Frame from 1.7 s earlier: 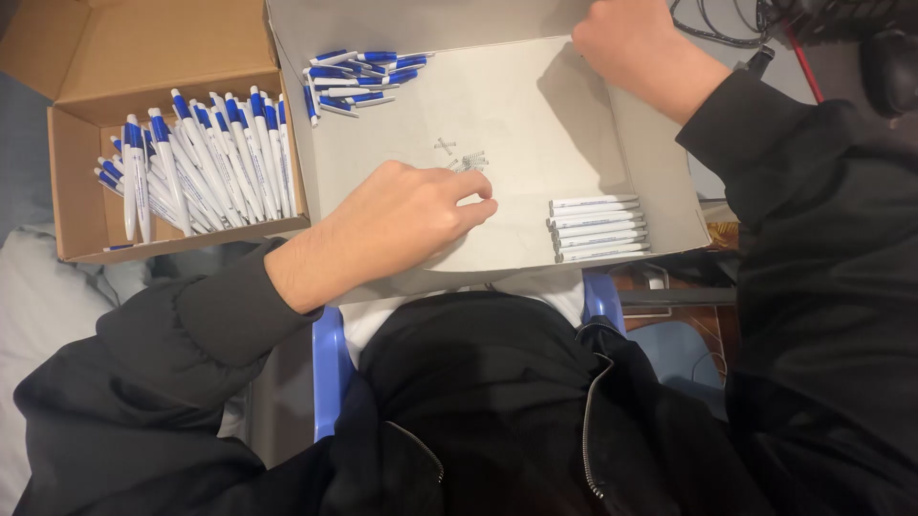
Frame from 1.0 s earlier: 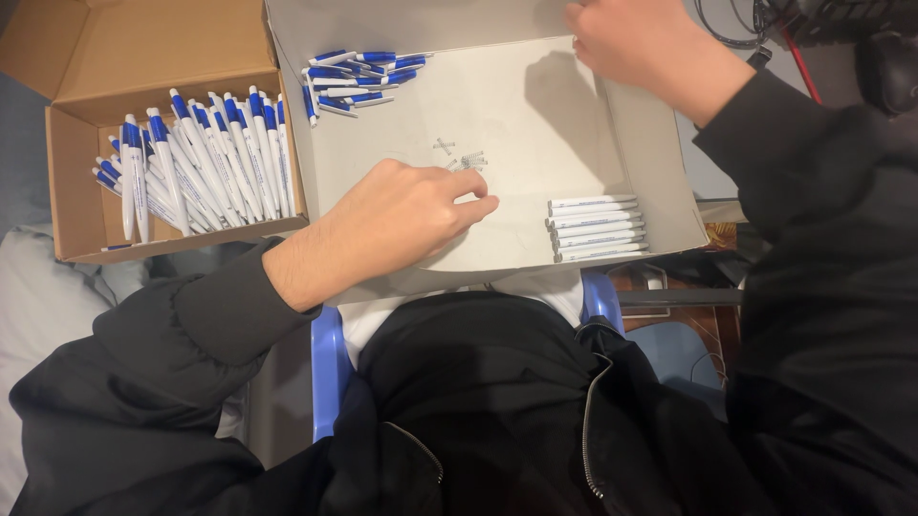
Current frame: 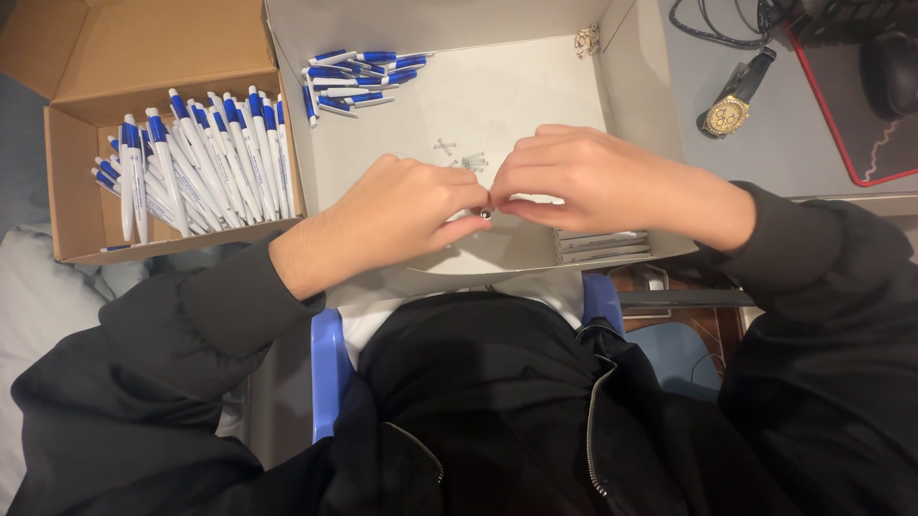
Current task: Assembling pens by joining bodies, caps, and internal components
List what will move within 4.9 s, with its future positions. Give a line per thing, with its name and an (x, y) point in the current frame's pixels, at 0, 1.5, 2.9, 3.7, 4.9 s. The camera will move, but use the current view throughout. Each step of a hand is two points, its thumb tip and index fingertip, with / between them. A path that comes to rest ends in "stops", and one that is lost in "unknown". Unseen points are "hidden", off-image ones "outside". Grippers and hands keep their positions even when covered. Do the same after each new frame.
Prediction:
white pen barrel: (478, 214) (471, 207) (470, 206) (575, 202) (724, 436)
left hand: (483, 221)/(473, 214) (485, 215)/(472, 216) (474, 217)/(471, 211) (299, 97)/(313, 116) (309, 107)/(321, 121)
right hand: (505, 209)/(505, 211) (493, 205)/(486, 213) (497, 200)/(496, 204) (518, 202)/(494, 199) (917, 454)/outside

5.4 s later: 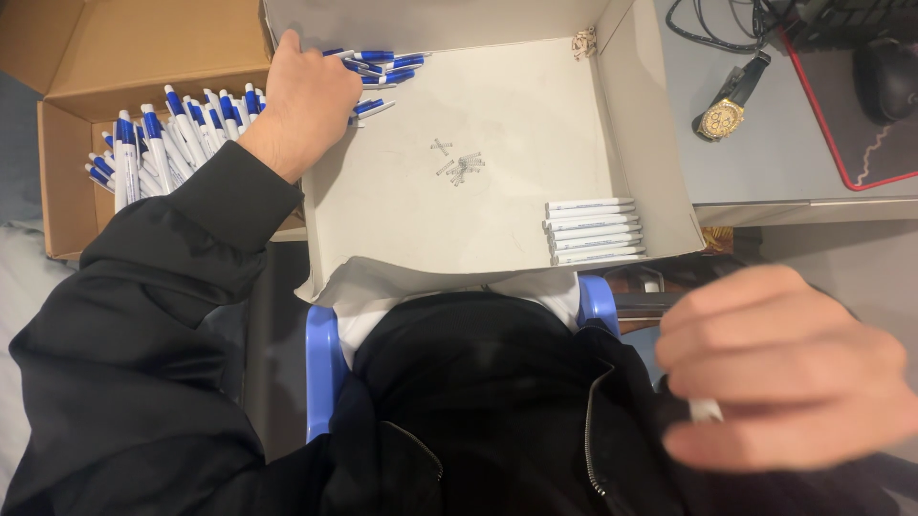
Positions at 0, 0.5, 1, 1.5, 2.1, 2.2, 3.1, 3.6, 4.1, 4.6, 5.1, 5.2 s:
white pen barrel: (703, 410) hidden hidden hidden (560, 268) (559, 267) (540, 262) (530, 259) (517, 259) stops
blue pen cap with white clip: hidden hidden (376, 208) (462, 261) (489, 252) (494, 255) (490, 262) (482, 258) (488, 260) (489, 261) (482, 262) (467, 257)
left hand: (310, 100)/(321, 121) (323, 106)/(327, 115) (368, 215)/(359, 201) (458, 263)/(464, 250) (480, 252)/(487, 243) (486, 256)/(493, 247) (494, 264)/(501, 254) (486, 261)/(496, 250) (489, 262)/(502, 250) (489, 263)/(500, 254) (491, 263)/(500, 254) (484, 259)/(491, 246)
right hand: (650, 440)/(689, 431) (636, 240)/(610, 265) (622, 237)/(614, 229) (552, 234)/(538, 229) (527, 250)/(507, 242) (523, 250)/(507, 238) (506, 261)/(495, 252) (514, 256)/(496, 245) (514, 252)/(508, 253) (513, 255)/(504, 256) stops

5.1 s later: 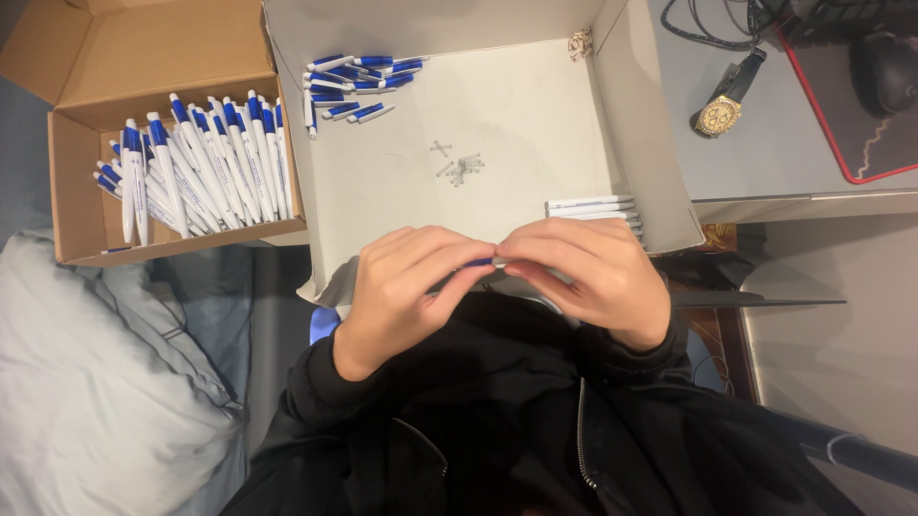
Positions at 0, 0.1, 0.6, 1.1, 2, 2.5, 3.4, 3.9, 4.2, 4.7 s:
white pen barrel: (509, 262) (513, 258) (507, 261) (515, 268) (523, 274) (523, 277) (511, 263) (517, 266) stops
blue pen cap with white clip: (479, 262) (464, 258) (424, 271) (434, 282) (441, 287) (444, 288) (430, 274) (433, 277) (440, 279) (443, 279)
left hand: (488, 263)/(496, 254) (481, 259)/(487, 246) (462, 272)/(469, 253) (466, 284)/(489, 257) (471, 289)/(494, 263) (472, 290)/(495, 264) (467, 277)/(472, 269) (475, 279)/(486, 259) stops
right hand: (508, 260)/(498, 259) (508, 258)/(496, 253) (552, 248)/(545, 253) (558, 260)/(539, 250) (567, 277)/(566, 286) (571, 281)/(586, 296) (546, 259)/(535, 250) (552, 268)/(542, 270) (643, 273)/(539, 277) (640, 253)/(531, 248)

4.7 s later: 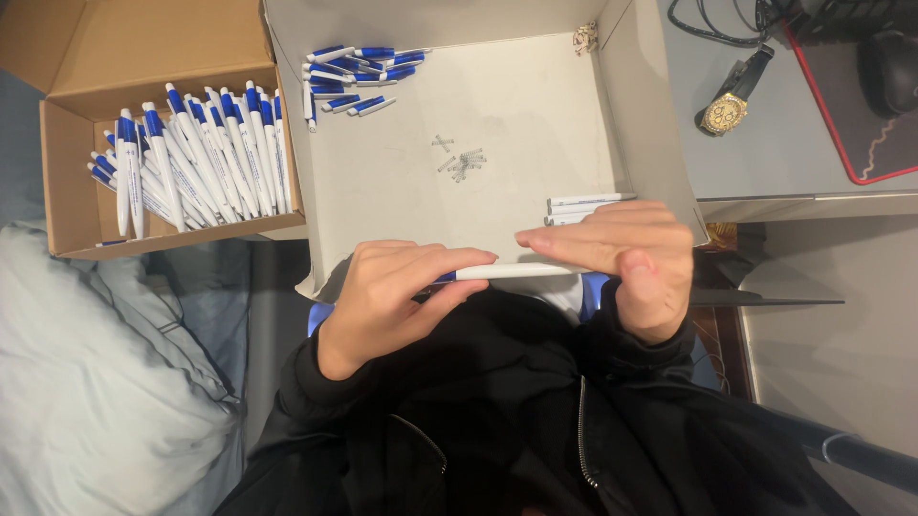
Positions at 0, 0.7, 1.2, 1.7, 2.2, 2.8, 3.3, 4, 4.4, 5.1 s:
white pen barrel: (522, 269) (524, 269) (511, 249) (513, 253) (517, 258) (517, 264) (513, 252) (510, 250) (512, 253) (518, 258)
blue pen cap with white clip: (445, 277) (444, 276) (424, 262) (426, 269) (430, 271) (434, 274) (419, 264) (419, 261) (422, 266) (427, 269)
left hand: (481, 280)/(491, 263) (481, 280)/(492, 261) (468, 266)/(474, 235) (472, 274)/(479, 242) (470, 275)/(477, 246) (476, 278)/(488, 252) (467, 266)/(465, 251) (465, 260)/(461, 260) (471, 267)/(473, 252) (473, 275)/(476, 256)
right hand: (647, 254)/(535, 247) (659, 276)/(539, 230) (557, 241)/(552, 232) (562, 239)/(549, 232) (572, 252)/(558, 251) (578, 257)/(580, 284) (557, 251)/(562, 219) (559, 236)/(557, 240) (560, 242)/(563, 235) (562, 252)/(567, 258)

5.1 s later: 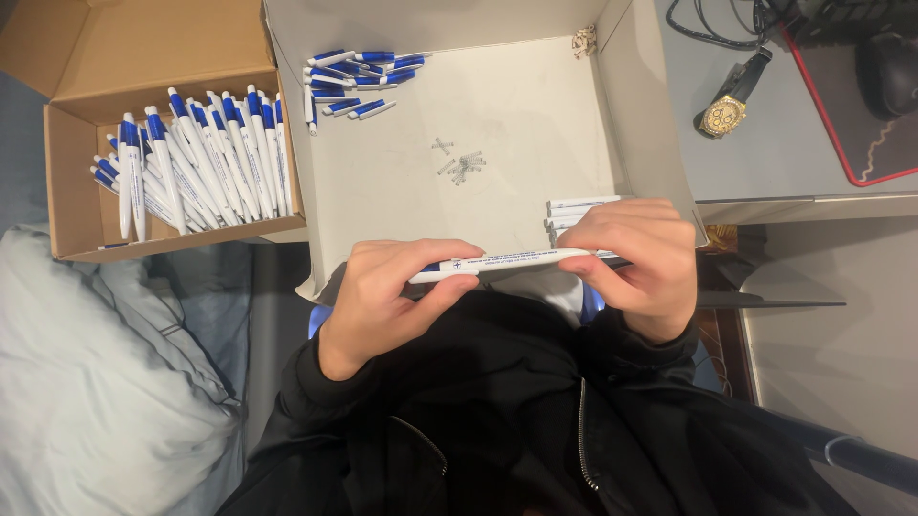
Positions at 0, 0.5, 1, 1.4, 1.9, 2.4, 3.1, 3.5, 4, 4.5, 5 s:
white pen barrel: (516, 259) (516, 261) (523, 269) (522, 281) (522, 281) (523, 282) (526, 284) (525, 276) (397, 274) (173, 221) hidden
blue pen cap with white clip: (426, 271) (430, 270) (435, 277) (441, 285) (441, 287) (443, 287) (443, 288) (441, 274) (285, 303) (72, 142) hidden
left hand: (471, 276)/(475, 258) (471, 275)/(475, 256) (480, 281)/(484, 267) (485, 290)/(487, 282) (486, 291)/(488, 283) (487, 290)/(489, 282) (486, 291)/(488, 283) (482, 283)/(481, 255) (357, 293)/(323, 277) (120, 165)/(94, 181) (165, 130)/(128, 106)
right hand: (560, 253)/(565, 260) (565, 252)/(568, 267) (570, 267)/(557, 275) (539, 289)/(545, 281) (533, 290)/(538, 281) (536, 294)/(535, 284) (539, 296)/(538, 287) (542, 292)/(539, 280) (552, 271)/(541, 260) (557, 238)/(553, 245) (571, 224)/(565, 239)

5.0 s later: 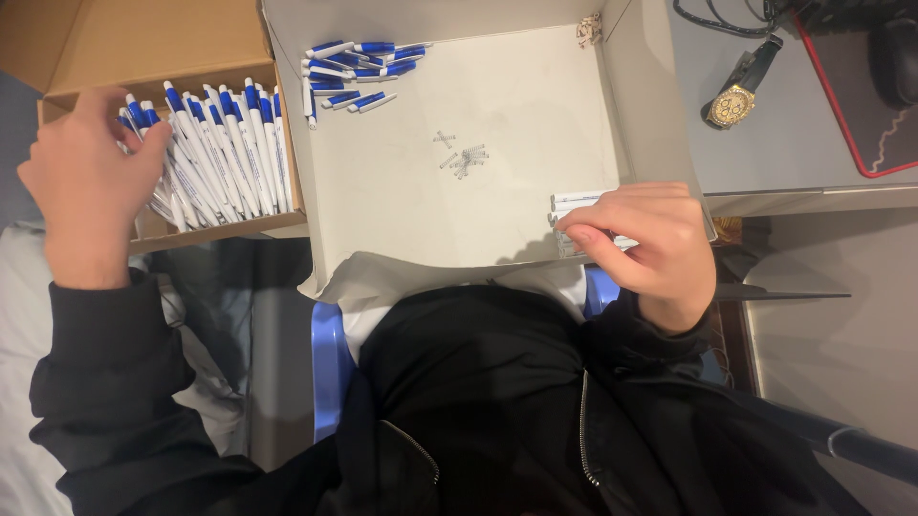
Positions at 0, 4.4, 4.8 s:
right hand: (573, 219)/(567, 234) (588, 183)/(582, 175) (583, 198)/(581, 185)

